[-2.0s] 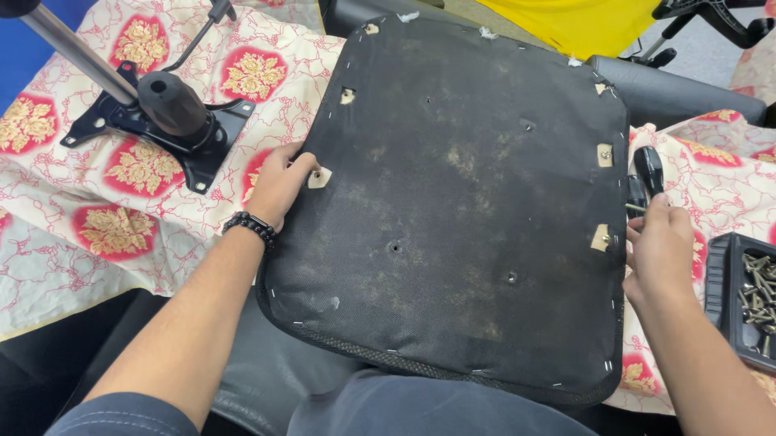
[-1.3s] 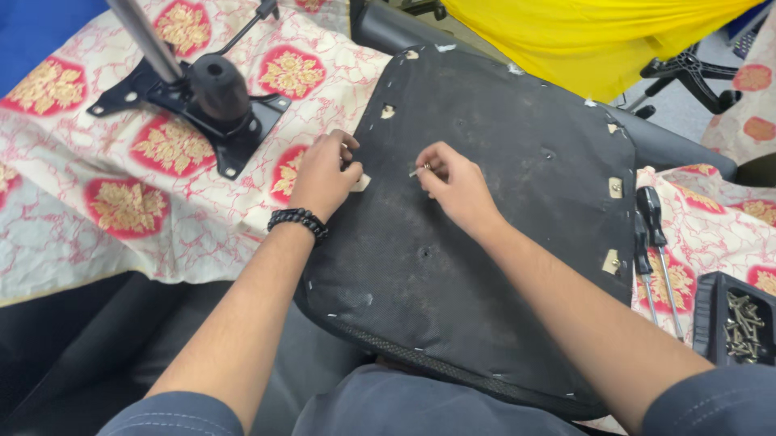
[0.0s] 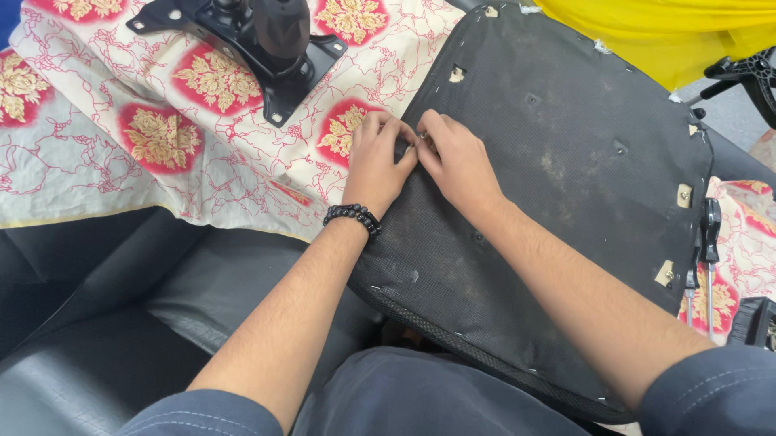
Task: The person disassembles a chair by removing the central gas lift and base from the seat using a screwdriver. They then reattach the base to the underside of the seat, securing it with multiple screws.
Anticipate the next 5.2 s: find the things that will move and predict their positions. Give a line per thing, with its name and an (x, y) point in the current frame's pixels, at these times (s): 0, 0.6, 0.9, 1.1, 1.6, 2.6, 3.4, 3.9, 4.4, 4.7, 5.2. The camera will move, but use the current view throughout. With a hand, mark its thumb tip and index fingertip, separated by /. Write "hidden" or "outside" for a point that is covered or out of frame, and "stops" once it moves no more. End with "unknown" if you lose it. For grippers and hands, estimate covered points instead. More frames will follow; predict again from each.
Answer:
small metal screw: (423, 139) (418, 146) (420, 150) hidden hidden hidden hidden hidden hidden hidden (417, 154)
left hand: (416, 148)/(408, 135) (408, 154)/(408, 138) (420, 162)/(411, 142) (419, 164)/(412, 143) (421, 167)/(409, 144) (417, 169)/(407, 149) (415, 164)/(409, 148) (418, 166)/(407, 151) (417, 164)/(411, 145) (419, 163)/(410, 146) (423, 161)/(412, 145)
right hand: (418, 140)/(425, 133) (425, 150)/(431, 141) (419, 150)/(434, 142) (413, 152)/(429, 143) (407, 154)/(425, 151) (409, 154)/(426, 156) (412, 149)/(429, 151) (411, 153)/(422, 144) (414, 151)/(425, 140) (412, 154)/(426, 146) (418, 146)/(435, 145)

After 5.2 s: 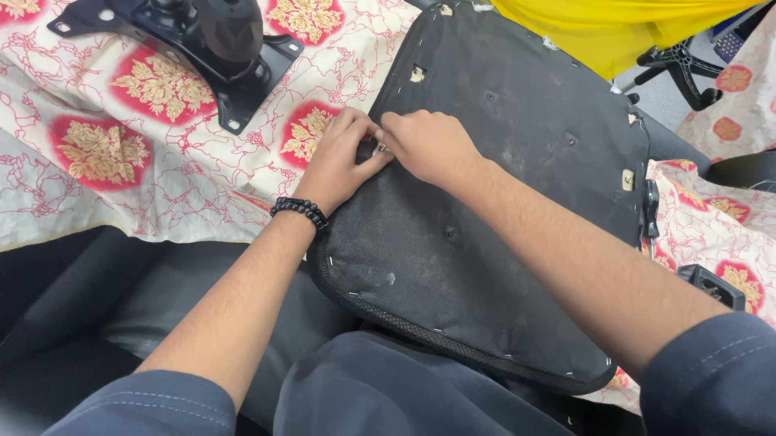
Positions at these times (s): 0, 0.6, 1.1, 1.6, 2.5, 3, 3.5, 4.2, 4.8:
shorter screwdriver with glossy black handle: (644, 253) (644, 253) (644, 253) (637, 232) (458, 96) (441, 97) (436, 97) (430, 81) (448, 79)
left hand: (387, 153)/(375, 137) (388, 149)/(389, 141) (395, 150)/(398, 142) (398, 158)/(394, 141) (386, 159)/(388, 144) (387, 163)/(390, 146) (393, 160)/(385, 143) (400, 153)/(388, 136) (410, 133)/(404, 123)
right hand: (381, 138)/(398, 137) (495, 149)/(494, 169) (634, 280)/(643, 274) (622, 238)/(620, 237) (416, 91)/(424, 109) (404, 98)/(417, 112) (398, 100)/(413, 115) (405, 83)/(405, 81) (410, 64)/(441, 48)

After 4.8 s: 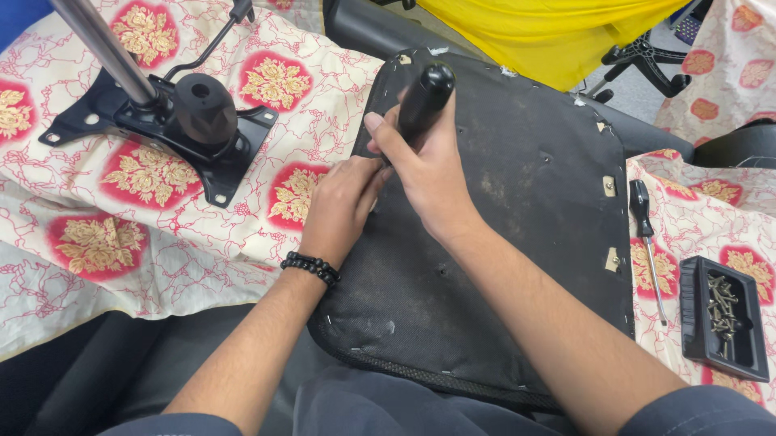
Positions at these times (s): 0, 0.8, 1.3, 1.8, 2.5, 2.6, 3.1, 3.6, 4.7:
shorter screwdriver with glossy black handle: (409, 131) (398, 138) (402, 127) (399, 127) (404, 119) (400, 123) (551, 115) (656, 231) (668, 238)
left hand: (386, 177)/(379, 167) (377, 185)/(370, 167) (375, 187)/(368, 175) (376, 193)/(367, 181) (371, 197)/(371, 169) (375, 200)/(368, 167) (376, 202)/(372, 180) (381, 196)/(382, 188) (352, 188)/(345, 167)
right hand: (371, 121)/(400, 97) (369, 154)/(382, 110) (371, 157)/(385, 109) (374, 157)/(389, 110) (381, 156)/(381, 121) (377, 156)/(383, 114) (502, 113)/(511, 107) (636, 231)/(650, 230) (383, 207)/(371, 185)

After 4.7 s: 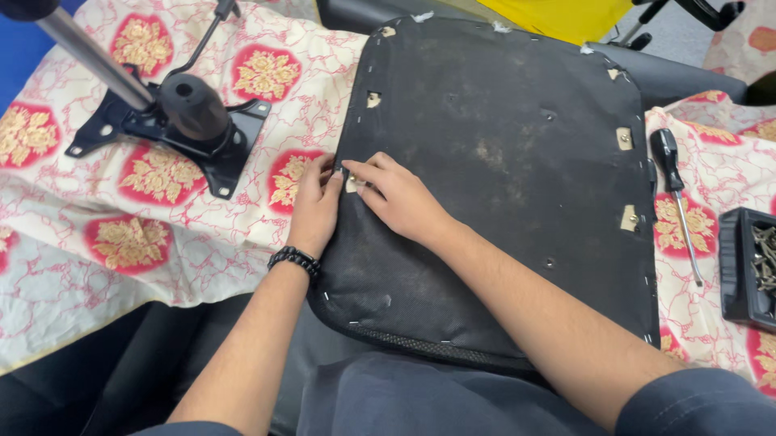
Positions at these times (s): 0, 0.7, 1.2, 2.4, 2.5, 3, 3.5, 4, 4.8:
long screwdriver with ribbed black handle: (677, 195) (677, 195) (677, 195) (648, 180) (632, 177) (453, 107) (403, 85) (391, 93) (368, 100)
left hand: (337, 173)/(330, 154) (326, 178)/(323, 160) (350, 185)/(344, 177) (359, 185)/(355, 176) (356, 185)/(359, 175) (362, 188)/(352, 172) (357, 184)/(346, 175) (356, 186)/(350, 176) (365, 173)/(358, 161)
right hand: (358, 187)/(345, 167) (334, 193)/(342, 176) (433, 143)/(441, 151) (641, 180)/(636, 188) (628, 171)/(619, 180) (428, 125)/(431, 122) (387, 105)/(388, 99) (382, 115)/(376, 103) (358, 131)/(354, 132)

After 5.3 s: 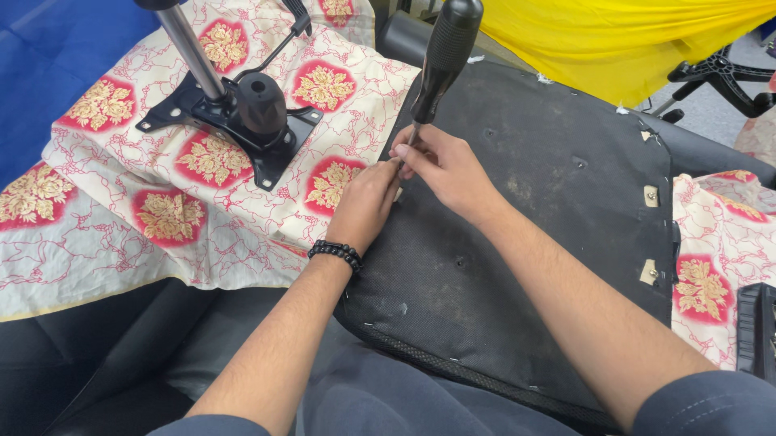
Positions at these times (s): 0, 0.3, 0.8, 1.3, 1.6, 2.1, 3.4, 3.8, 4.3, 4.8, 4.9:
long screwdriver with ribbed black handle: (420, 121) (425, 110) (411, 110) (397, 118) (394, 125) (425, 124) (473, 119) (476, 138) (470, 141) (485, 140) (484, 142)
left hand: (399, 179)/(399, 161) (398, 174)/(396, 161) (397, 175)/(392, 166) (400, 176)/(391, 171) (399, 180)/(393, 166) (410, 190)/(402, 177) (390, 185)/(383, 166) (389, 192)/(387, 182) (387, 191)/(390, 180) (387, 186)/(388, 175) (388, 184)/(387, 175)
right hand: (399, 150)/(399, 151) (397, 144)/(404, 144) (392, 146)/(406, 144) (394, 149)/(407, 142) (404, 152)/(403, 139) (421, 152)/(423, 145) (441, 142)/(439, 140) (437, 158)/(434, 154) (430, 157)/(433, 153) (442, 152)/(443, 148) (442, 152)/(443, 149)

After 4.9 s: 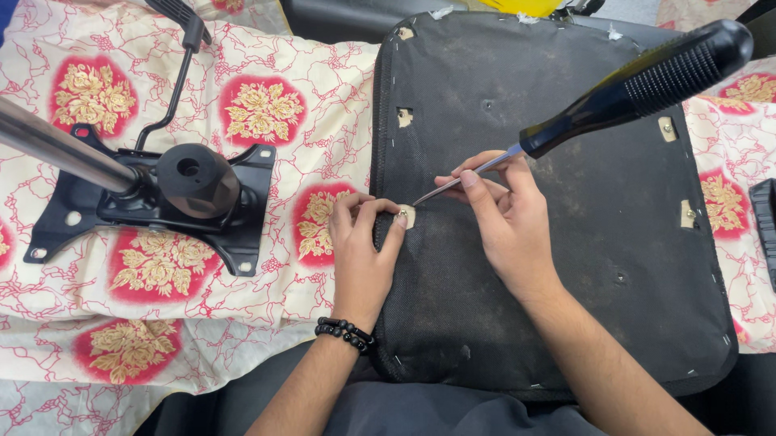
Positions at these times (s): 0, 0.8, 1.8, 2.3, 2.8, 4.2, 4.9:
small metal screw: (403, 214) (405, 213) (410, 206) (413, 203) (412, 208) (443, 200) (443, 200)
long screwdriver with ribbed black handle: (524, 145) (503, 148) (436, 149) (452, 141) (448, 140) outside (674, 190)
left hand: (400, 219)/(392, 206) (396, 219)/(400, 206) (410, 215)/(408, 198) (410, 215)/(408, 198) (420, 216)/(412, 199) (561, 232)/(574, 190) (611, 232)/(607, 208)
right hand: (472, 173)/(466, 163) (461, 181)/(451, 169) (411, 188)/(412, 173) (417, 184)/(420, 175) (416, 180)/(428, 174) (731, 160)/(738, 168) (745, 198)/(742, 196)

